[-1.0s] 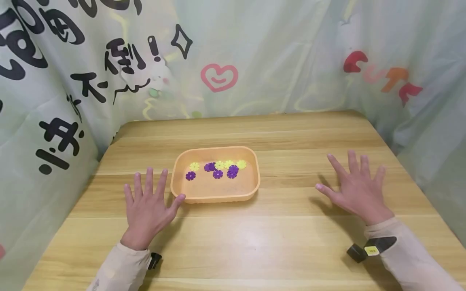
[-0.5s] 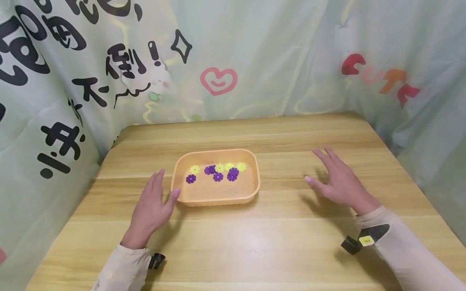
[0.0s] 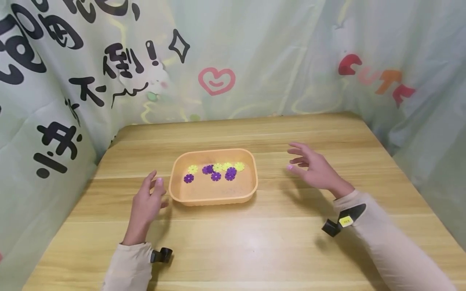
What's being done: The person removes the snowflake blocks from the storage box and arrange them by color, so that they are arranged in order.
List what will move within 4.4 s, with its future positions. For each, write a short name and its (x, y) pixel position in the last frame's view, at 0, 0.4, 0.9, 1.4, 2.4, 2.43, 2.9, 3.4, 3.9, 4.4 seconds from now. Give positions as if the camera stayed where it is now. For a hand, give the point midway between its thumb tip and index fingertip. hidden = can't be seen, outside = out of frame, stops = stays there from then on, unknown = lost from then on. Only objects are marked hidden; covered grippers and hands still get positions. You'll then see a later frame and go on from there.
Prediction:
left hand: (160, 174) (166, 175) (173, 183) stops
right hand: (292, 155) (276, 153) (260, 151) (248, 149) (224, 161) (224, 161) (220, 166) (217, 172) stops

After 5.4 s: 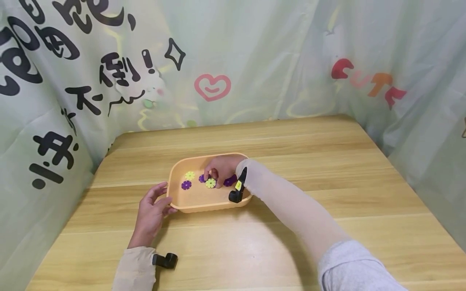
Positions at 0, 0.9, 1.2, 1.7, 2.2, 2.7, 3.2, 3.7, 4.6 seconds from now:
yellow snowflake block: (210, 184) (213, 183) (213, 179) (216, 173) (222, 168) (230, 159) (246, 152) (258, 151) (274, 158)
right hand: (214, 185) (217, 185) (218, 181) (217, 177) (224, 169) (233, 161) (248, 154) (261, 153) (279, 158)

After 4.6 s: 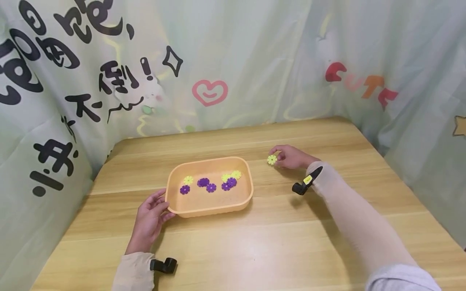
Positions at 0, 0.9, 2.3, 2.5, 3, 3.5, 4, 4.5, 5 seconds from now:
yellow snowflake block: (226, 177) (226, 177) (226, 177) (226, 177) (226, 177) (226, 177) (226, 177) (217, 181) (209, 186)
right hand: (276, 160) (279, 162) (266, 155) (260, 153) (245, 152) (231, 156) (223, 169) (214, 177) (213, 180)

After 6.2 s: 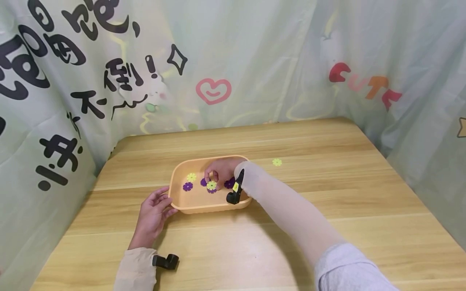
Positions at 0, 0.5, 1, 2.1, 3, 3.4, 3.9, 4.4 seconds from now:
yellow snowflake block: (212, 186) (212, 183) (215, 177) (228, 162) (251, 151) (261, 150) (270, 152) (280, 153)
right hand: (215, 188) (217, 185) (218, 180) (231, 163) (254, 153) (264, 153) (274, 153) (283, 155)

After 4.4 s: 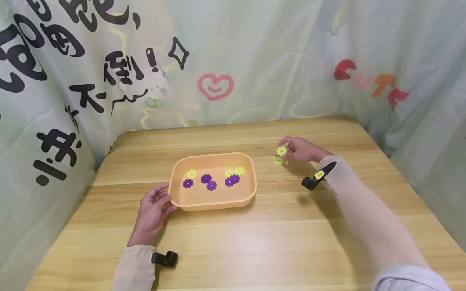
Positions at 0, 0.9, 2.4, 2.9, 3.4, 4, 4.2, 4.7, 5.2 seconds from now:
yellow snowflake block: (282, 150) (289, 157) hidden hidden hidden hidden (289, 160) stops
yellow snowflake block: (229, 173) (229, 173) (229, 173) (229, 173) (229, 173) (229, 173) (229, 173) (223, 177) (217, 181)
right hand: (285, 152) (292, 158) (287, 155) (279, 153) (261, 155) (236, 161) (231, 166) (227, 173) (219, 180)

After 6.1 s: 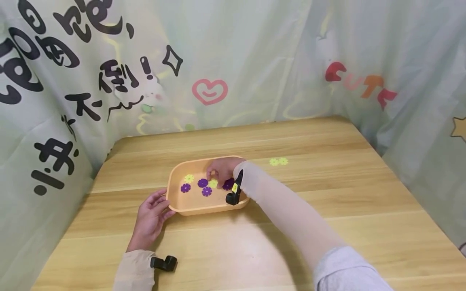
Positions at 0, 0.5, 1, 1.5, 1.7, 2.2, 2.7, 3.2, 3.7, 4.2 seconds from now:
yellow snowflake block: (213, 184) (214, 184) (214, 174) (221, 165) (225, 162) (240, 155) (257, 152) (275, 153) (284, 155) (292, 157)
right hand: (216, 186) (218, 185) (214, 178) (222, 168) (226, 165) (242, 157) (260, 154) (278, 154) (288, 157) (295, 157)

